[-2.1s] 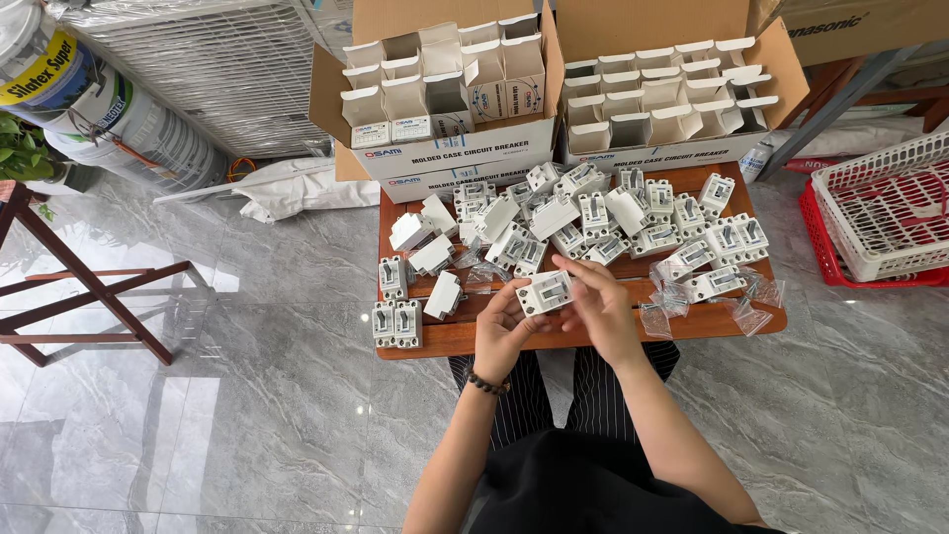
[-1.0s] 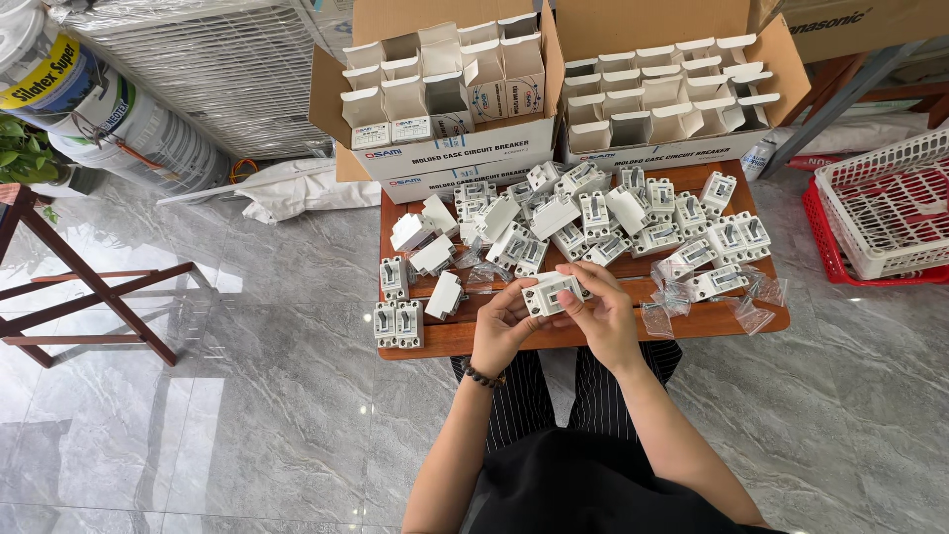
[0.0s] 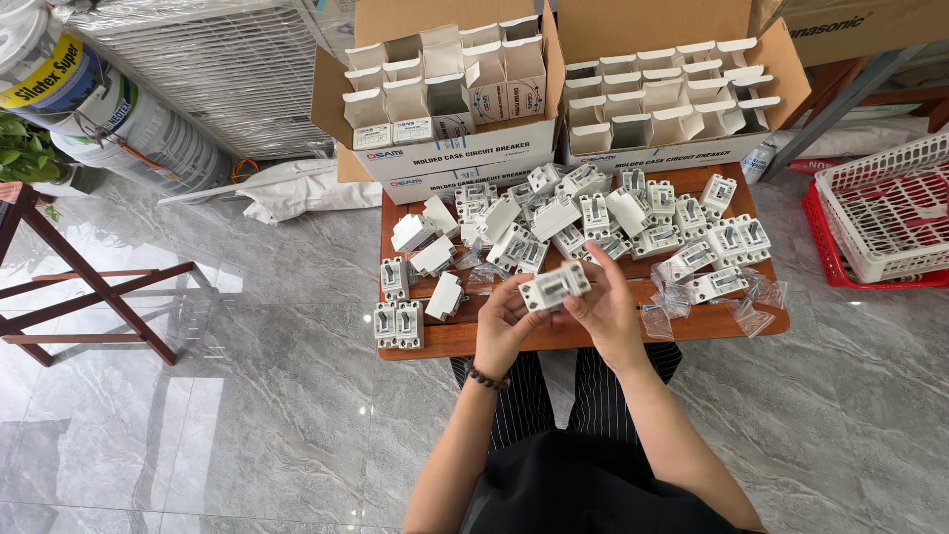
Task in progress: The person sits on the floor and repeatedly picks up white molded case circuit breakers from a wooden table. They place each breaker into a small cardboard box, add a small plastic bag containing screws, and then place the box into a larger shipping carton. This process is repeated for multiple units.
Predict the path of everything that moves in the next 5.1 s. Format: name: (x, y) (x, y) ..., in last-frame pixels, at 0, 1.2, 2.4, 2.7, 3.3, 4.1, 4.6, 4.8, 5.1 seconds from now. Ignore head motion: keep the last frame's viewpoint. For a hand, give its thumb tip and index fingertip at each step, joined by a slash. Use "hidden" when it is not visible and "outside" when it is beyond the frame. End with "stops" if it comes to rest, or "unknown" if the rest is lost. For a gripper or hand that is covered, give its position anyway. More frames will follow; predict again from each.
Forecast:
left hand: (546, 309)/(532, 273) (541, 317)/(532, 275) (543, 315)/(533, 272) (534, 303)/(520, 265) (538, 314)/(534, 282) (507, 289)/(522, 281) (514, 294)/(521, 289) stops
right hand: (560, 300)/(583, 246) (597, 289)/(593, 275) (607, 290)/(594, 263) (597, 297)/(592, 263) (604, 298)/(593, 275) (587, 291)/(580, 284) (587, 285)/(578, 280) (595, 281)/(578, 291) (594, 282)/(581, 285)

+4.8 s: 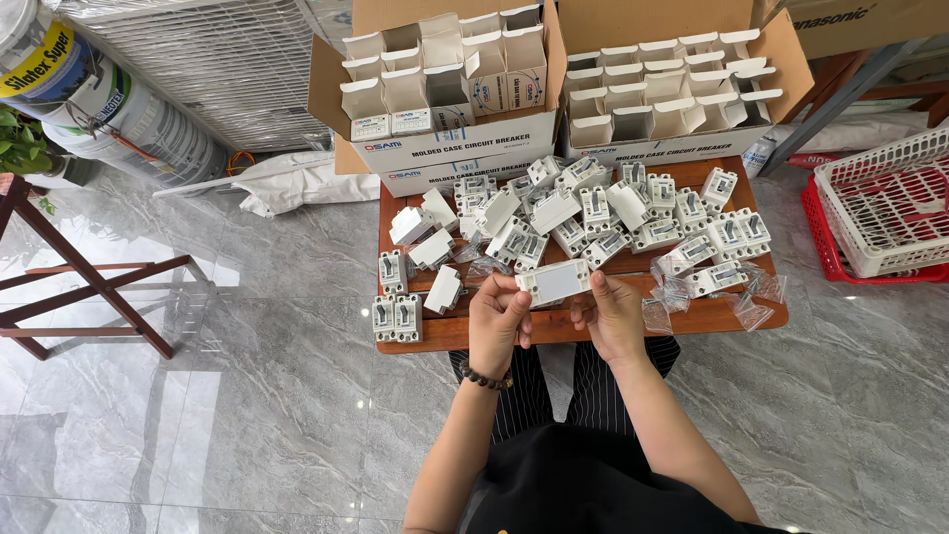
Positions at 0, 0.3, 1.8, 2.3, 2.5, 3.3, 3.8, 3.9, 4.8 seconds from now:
white circuit breaker: (553, 282) (554, 282) (534, 279) (536, 280) (538, 278) (547, 278) (542, 278) (542, 278) (536, 283)
left hand: (525, 291)/(521, 287) (520, 286)/(523, 281) (513, 295)/(511, 284) (512, 291)/(520, 286) (519, 287)/(533, 284) (536, 288)/(544, 287) (531, 290)/(549, 281) (529, 293)/(548, 282) (512, 289)/(520, 268)
right hand: (594, 274)/(577, 284) (594, 275)/(580, 278) (553, 295)/(548, 282) (552, 293)/(560, 277) (551, 293)/(555, 268) (549, 300)/(559, 272) stops

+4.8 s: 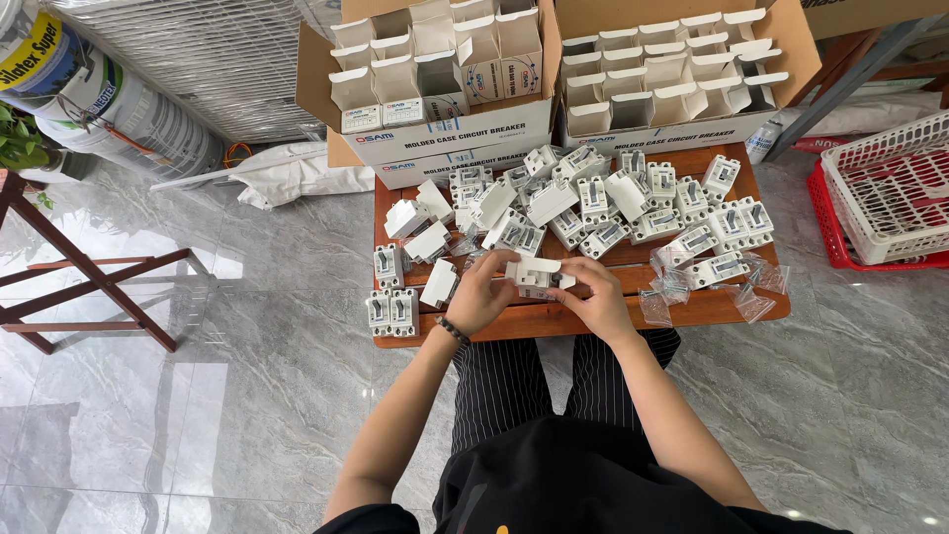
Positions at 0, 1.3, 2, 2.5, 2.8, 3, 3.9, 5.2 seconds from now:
small clear bag of screws: hidden hidden hidden hidden hidden hidden (584, 284) (557, 265)
left hand: (509, 282)/(517, 260) (525, 286)/(524, 259) (519, 281)/(538, 277) (523, 288)/(534, 288) (527, 293)/(537, 282) (526, 300)/(537, 289) (579, 295)/(576, 284) (545, 265)/(549, 260)
right hand: (549, 287)/(556, 269) (548, 291)/(555, 267) (547, 293)/(550, 258) (547, 291)/(552, 276) (546, 297)/(553, 263) (594, 302)/(602, 294) (583, 274)/(576, 265) (562, 272)/(574, 256)

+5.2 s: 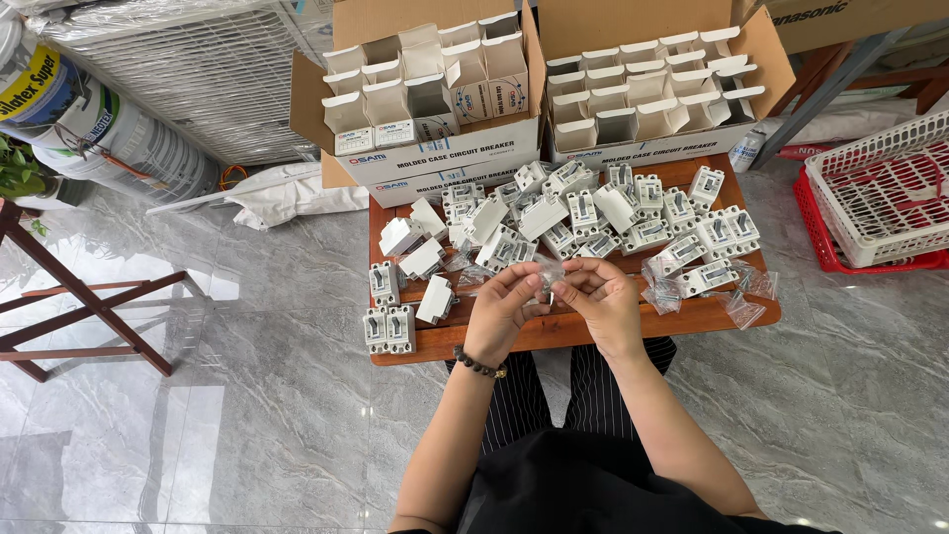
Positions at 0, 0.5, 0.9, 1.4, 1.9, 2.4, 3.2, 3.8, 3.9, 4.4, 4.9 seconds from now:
small clear bag of screws: (549, 276) (547, 271) (559, 300) (556, 310) (550, 294) (545, 291) (530, 289) (528, 290) (527, 290) (526, 291) hidden
left hand: (537, 276)/(541, 271) (534, 273)/(535, 268) (539, 293)/(555, 299) (548, 303)/(542, 289) (526, 290)/(528, 286) (544, 308)/(549, 300) (528, 291)/(522, 286) (543, 294)/(538, 294) (544, 295)/(542, 296) (540, 319)/(546, 290) (531, 308)/(538, 286)
right hand: (553, 283)/(565, 266) (556, 287)/(571, 259) (584, 275)/(563, 273) (552, 306)/(559, 265) (551, 300)/(552, 287) stops

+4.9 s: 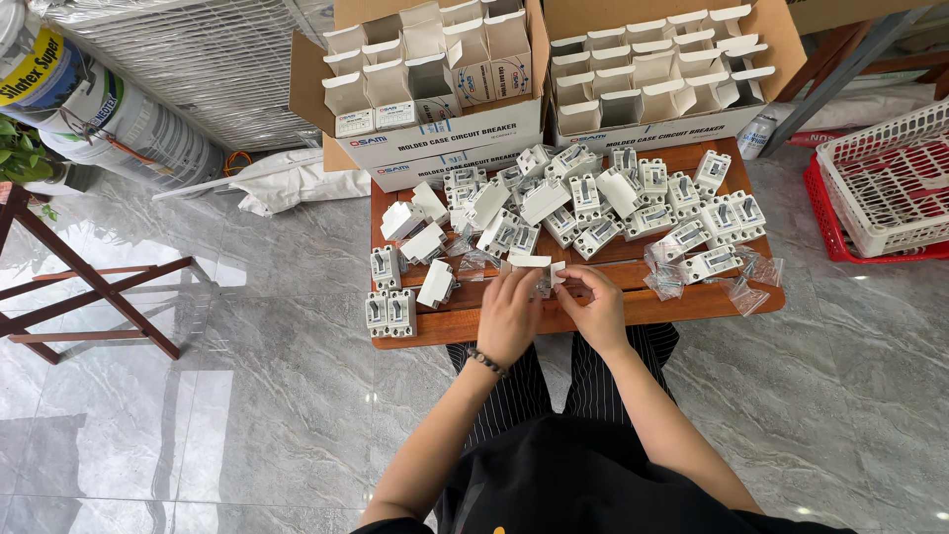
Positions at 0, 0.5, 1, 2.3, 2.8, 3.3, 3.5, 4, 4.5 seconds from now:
small white cardboard box: (534, 274) (536, 274) (537, 271) (530, 277) (530, 277) (531, 276) (531, 276) (523, 283) (430, 84)
left hand: (534, 294)/(541, 271) (539, 276)/(538, 275) (538, 276)/(538, 270) (516, 289)/(529, 273) (518, 281)/(525, 272) (520, 284)/(528, 275) (524, 290)/(529, 280) (519, 289)/(532, 259) (413, 82)/(423, 56)
right hand: (558, 284)/(560, 271) (558, 283)/(558, 270) (558, 283)/(558, 272) (544, 279)/(535, 271) (538, 284)/(535, 274) (541, 285)/(537, 281) (542, 289)/(536, 283) (560, 303)/(555, 287) (601, 332)/(596, 323)

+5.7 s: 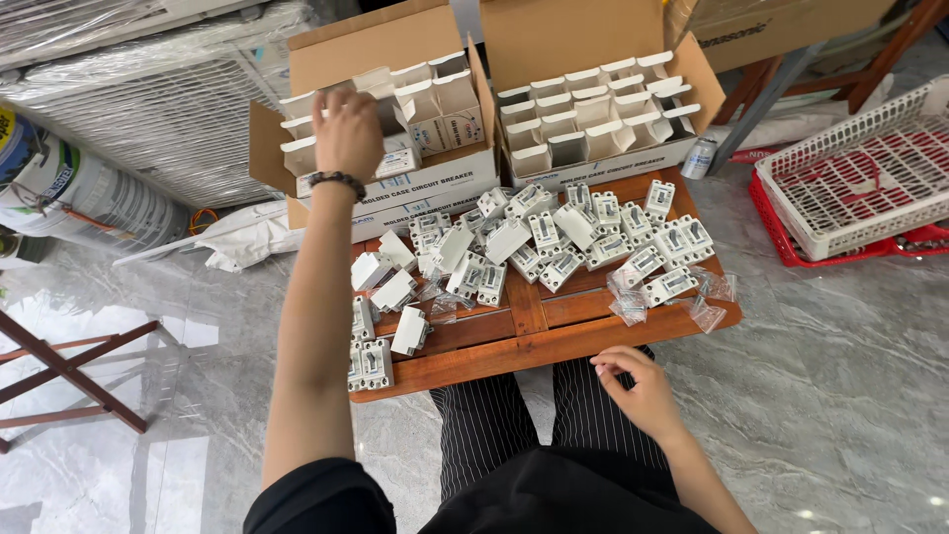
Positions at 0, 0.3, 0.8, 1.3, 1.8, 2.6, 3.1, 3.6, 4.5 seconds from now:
small white cardboard box: (389, 116) (352, 94) (505, 304) (502, 309) stops
white circuit breaker: (669, 285) (669, 285) (669, 284) (668, 284) (629, 275) (516, 322) (506, 330) (515, 327) (524, 329)
left hand: (359, 127)/(374, 114) (315, 103)/(318, 88) (495, 309)/(500, 291) (495, 326)/(504, 312) (497, 331)/(507, 315) (500, 351)/(498, 317) (448, 332)/(469, 309) (484, 346)/(477, 309) (501, 358)/(491, 322)
right hand: (598, 371)/(590, 364) (665, 328)/(664, 320) (660, 301)/(700, 280) (658, 298)/(693, 278) (624, 288)/(646, 257) (550, 333)/(544, 279) (535, 349)/(532, 305) (550, 341)/(546, 298) (555, 331)/(542, 295)

